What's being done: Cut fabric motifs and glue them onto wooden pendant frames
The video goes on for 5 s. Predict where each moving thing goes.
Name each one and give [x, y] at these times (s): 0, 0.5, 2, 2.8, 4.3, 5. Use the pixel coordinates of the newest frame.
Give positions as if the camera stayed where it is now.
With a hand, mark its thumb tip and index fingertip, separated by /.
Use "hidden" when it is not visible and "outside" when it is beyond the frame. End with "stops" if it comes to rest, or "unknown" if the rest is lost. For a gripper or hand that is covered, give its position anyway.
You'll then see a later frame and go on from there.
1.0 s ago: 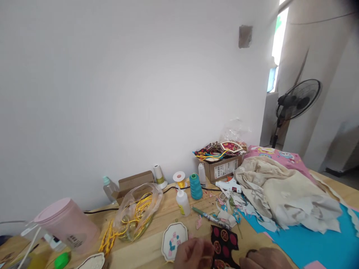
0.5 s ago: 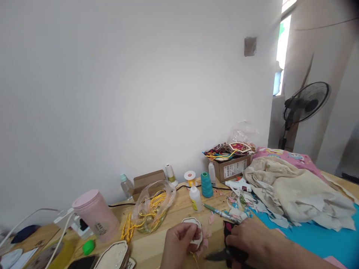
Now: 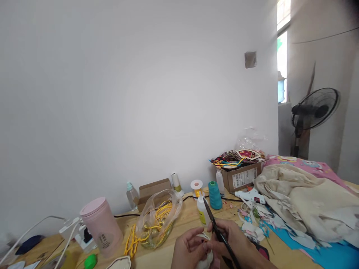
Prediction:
black scissors: [219, 234] [225, 240] [225, 246] [226, 242] [229, 235] [227, 240]
small red fabric motif: [206, 241] [208, 247] [211, 247] [212, 251] [210, 248] [213, 247]
left hand: [211, 243]/[206, 230] [210, 249]/[208, 241] [209, 247]/[206, 235] [207, 242]/[206, 236] [210, 247]/[213, 253] [215, 251]/[218, 255]
right hand: [207, 247]/[209, 237] [212, 250]/[213, 237] [214, 253]/[212, 236] [215, 253]/[212, 236] [216, 234]/[215, 224] [214, 244]/[213, 227]

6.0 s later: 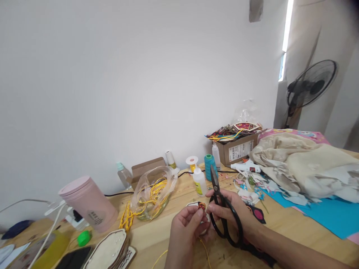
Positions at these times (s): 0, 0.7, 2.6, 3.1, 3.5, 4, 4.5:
small red fabric motif: [201, 206] [193, 205] [219, 221] [191, 206] [186, 211] [186, 208] [186, 207]
left hand: [203, 208]/[204, 210] [196, 206]/[199, 212] unknown
right hand: [208, 207]/[208, 196] [221, 198]/[211, 190] [221, 223]/[217, 210] [217, 213]/[218, 206] stops

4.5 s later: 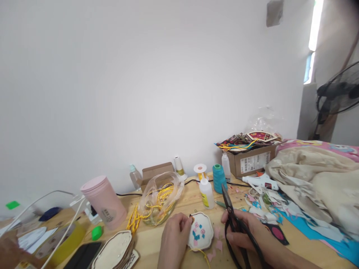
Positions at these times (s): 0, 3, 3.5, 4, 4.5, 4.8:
black scissors: [233, 225] hidden [236, 232] [238, 233] stops
small red fabric motif: [191, 217] [215, 214] [215, 214] [216, 217] stops
left hand: [191, 216]/[191, 227] [220, 213]/[205, 205] [220, 215]/[207, 205] [220, 217]/[207, 206] stops

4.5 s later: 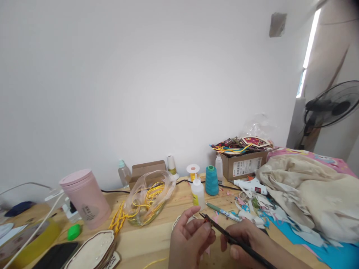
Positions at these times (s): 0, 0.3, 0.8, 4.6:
left hand: [211, 220]/[198, 208] [212, 221]/[198, 209] [206, 217]/[198, 209] [212, 220]/[211, 225]

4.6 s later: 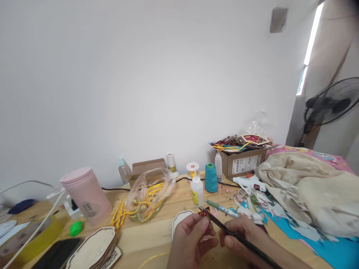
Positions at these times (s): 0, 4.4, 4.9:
left hand: [211, 216]/[210, 221] [208, 214]/[207, 234] [210, 215]/[207, 232]

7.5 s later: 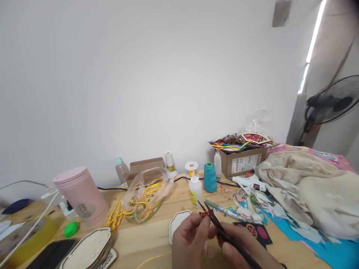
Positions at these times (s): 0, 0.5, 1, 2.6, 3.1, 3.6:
small red fabric motif: [205, 214] [205, 216] [206, 217] [207, 219] [208, 220] [208, 222]
right hand: [221, 250]/[207, 232] [218, 247]/[205, 244] [219, 248]/[209, 249] unknown

